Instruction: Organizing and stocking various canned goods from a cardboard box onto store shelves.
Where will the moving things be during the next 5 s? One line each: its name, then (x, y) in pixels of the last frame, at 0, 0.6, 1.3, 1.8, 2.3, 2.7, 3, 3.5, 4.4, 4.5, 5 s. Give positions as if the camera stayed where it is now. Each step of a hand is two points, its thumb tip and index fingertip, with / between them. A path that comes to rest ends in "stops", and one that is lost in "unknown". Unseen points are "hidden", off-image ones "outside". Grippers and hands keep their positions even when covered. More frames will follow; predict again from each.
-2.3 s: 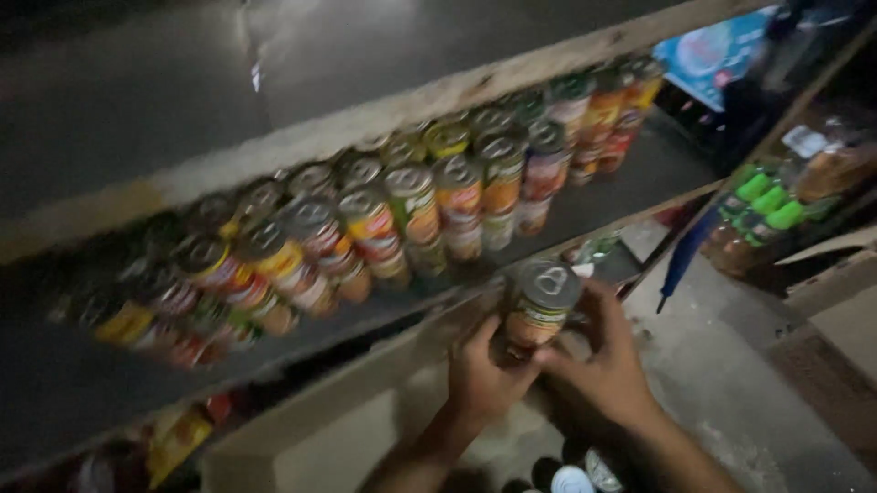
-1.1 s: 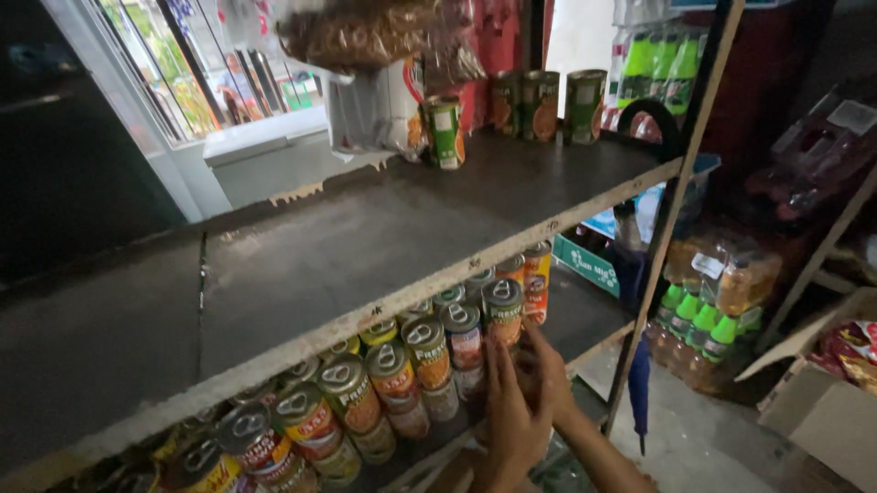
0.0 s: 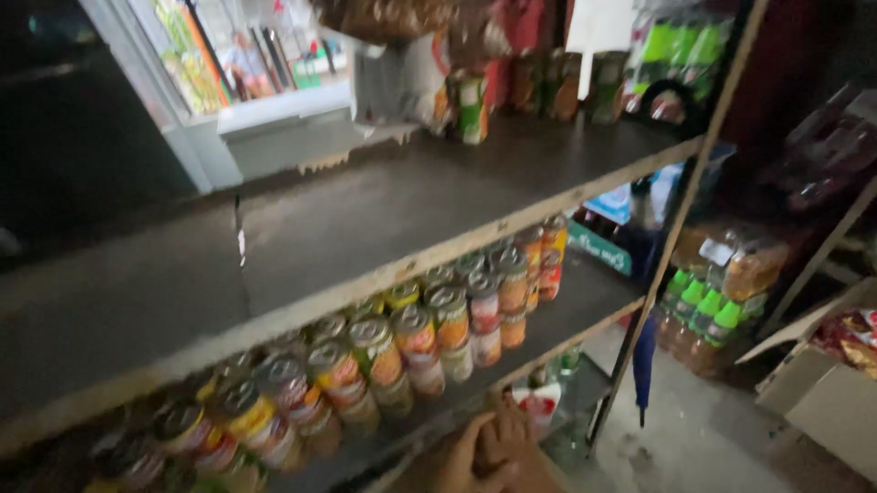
red and yellow 555 can: hidden hidden hidden hidden hidden outside outside outside (545, 368) (554, 358) (550, 296)
green label can: hidden hidden hidden hidden outside outside outside outside (535, 421) (544, 410) (550, 343)
left hand: (507, 460)/(491, 411) outside outside outside outside outside outside outside (555, 428)/(532, 388) (561, 410)/(531, 368) (587, 379)/(536, 321)
right hand: (488, 440)/(490, 412) outside outside outside outside outside outside outside/(394, 472) (539, 432)/(563, 364) (546, 415)/(571, 353) (531, 335)/(559, 296)

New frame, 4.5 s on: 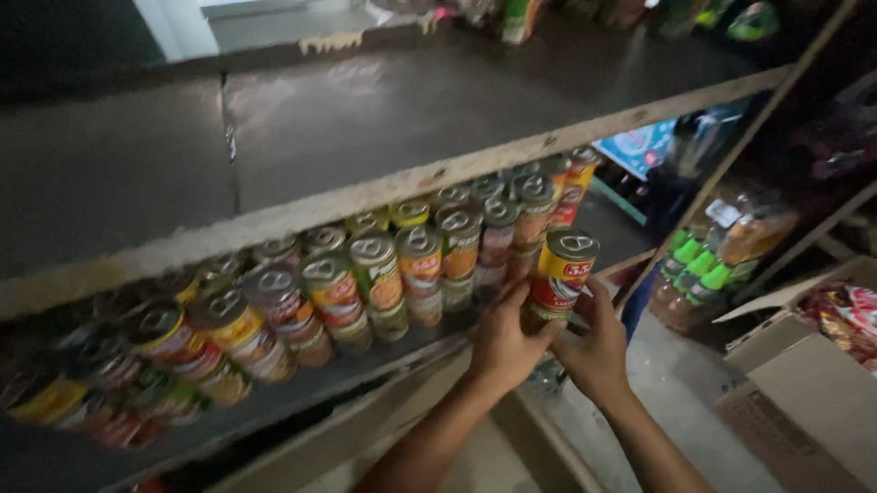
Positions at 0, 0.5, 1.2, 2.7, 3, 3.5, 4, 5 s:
red and yellow 555 can: (562, 274) (564, 215) (562, 203) hidden hidden hidden hidden hidden
green label can: (544, 322) (557, 261) (553, 245) hidden hidden hidden hidden hidden
green Fresca tuna can: hidden hidden hidden hidden hidden outside outside (398, 458)
left hand: (563, 323)/(537, 281) (589, 298)/(546, 238) (588, 285)/(553, 230) outside outside outside outside outside/(367, 467)
right hand: (544, 327)/(579, 272) (536, 253)/(571, 217) (534, 249)/(562, 212) outside outside outside outside (394, 488)/(413, 409)

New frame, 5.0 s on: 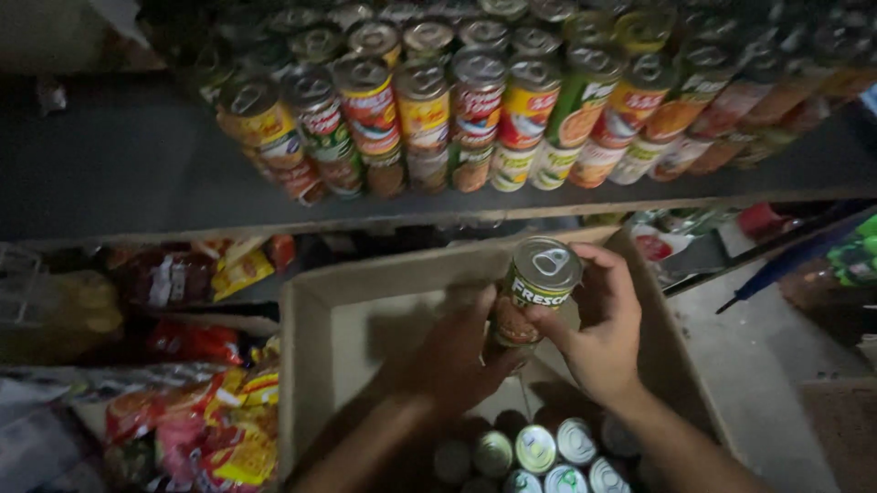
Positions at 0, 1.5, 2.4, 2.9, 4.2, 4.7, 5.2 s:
green Fresca tuna can: (534, 290) outside (861, 97) (863, 101) hidden hidden hidden
green tuna can: (504, 349) (812, 188) (792, 162) (792, 164) hidden hidden hidden
green Fresca tuna can: hidden hidden hidden hidden (500, 434) (493, 443) (505, 340)
reddish label can: hidden hidden hidden hidden (459, 441) (453, 442) (459, 385)
left hand: (519, 354)/(495, 291) (842, 238)/(839, 132) (830, 231)/(820, 145) (812, 231)/(802, 151) outside (447, 469)/(463, 440) (466, 407)/(466, 370)
right hand: (527, 312)/(570, 249) (776, 182)/(861, 154) (763, 161)/(836, 118) (766, 161)/(853, 122) (524, 413)/(489, 374) (514, 482)/(481, 432) (509, 376)/(504, 325)

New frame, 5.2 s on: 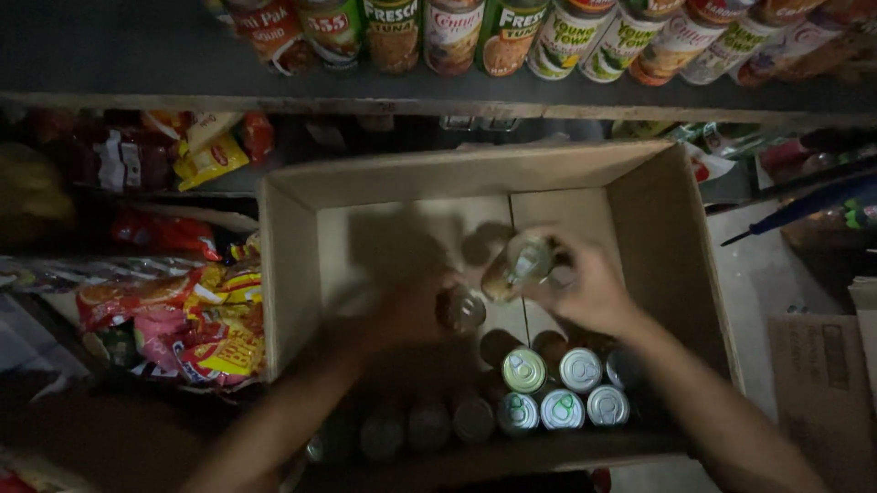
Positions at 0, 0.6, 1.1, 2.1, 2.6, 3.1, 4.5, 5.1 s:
green Fresca tuna can: (518, 267) (510, 278) (565, 253) outside outside outside outside hidden
reddish label can: (460, 311) (476, 309) (530, 293) outside outside outside hidden hidden
left hand: (462, 332)/(465, 294) (487, 340)/(493, 289) (533, 327)/(535, 258) outside outside outside outside outside
right hand: (516, 306)/(516, 250) (521, 302)/(527, 239) (566, 296)/(595, 190) outside outside outside (846, 44)/(865, 30) (858, 33)/(876, 16)

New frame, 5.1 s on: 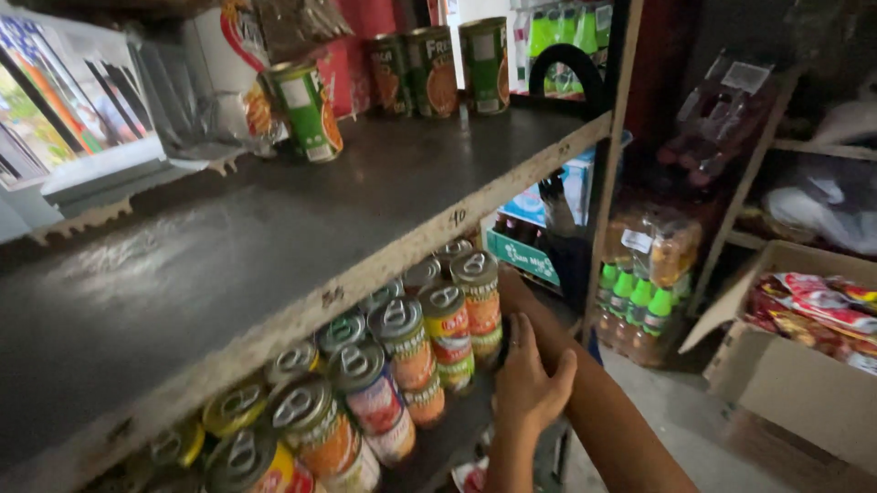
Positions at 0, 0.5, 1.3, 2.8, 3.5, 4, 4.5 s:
yellow Wow Ulam afritada can: hidden hidden outside outside outside (560, 361) (512, 272)
green Fresca tuna can: hidden hidden outside outside outside (553, 415) (518, 314)
left hand: (570, 354)/(515, 312) outside outside outside outside (566, 433)/(518, 377) (554, 390)/(519, 329)
right hand: (468, 290)/(468, 276) (536, 341)/(540, 338) outside outside outside (543, 424)/(569, 384) (512, 322)/(528, 278)

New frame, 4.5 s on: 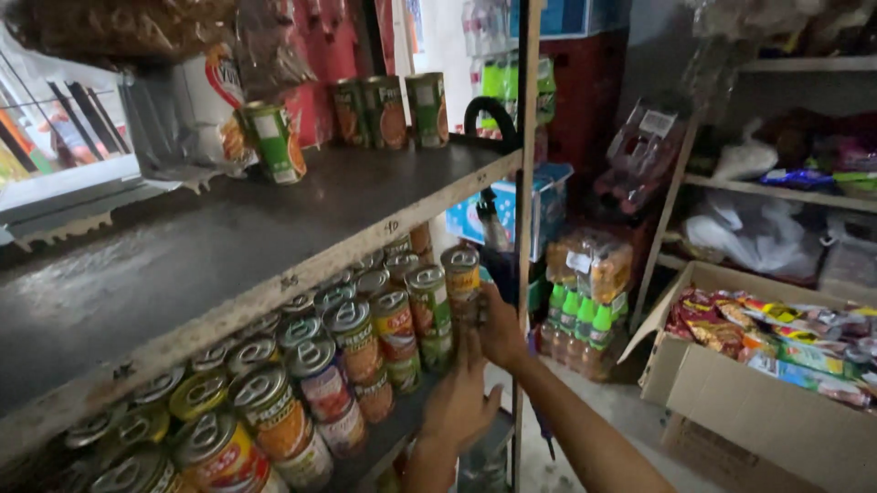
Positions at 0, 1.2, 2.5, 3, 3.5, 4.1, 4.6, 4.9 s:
yellow Wow Ulam afritada can: (462, 275) (425, 250) (418, 242) (421, 240) (418, 236) (418, 236) hidden hidden
left hand: (499, 380)/(468, 327) (484, 403)/(464, 349) (487, 401)/(468, 352) (489, 403)/(469, 350) (495, 404)/(472, 349) (485, 420)/(475, 370) outside outside
right hand: (463, 322)/(477, 281) (431, 306)/(444, 269) (418, 319)/(418, 296) (428, 314)/(430, 286) (428, 311)/(432, 292) (443, 304)/(447, 294) outside outside

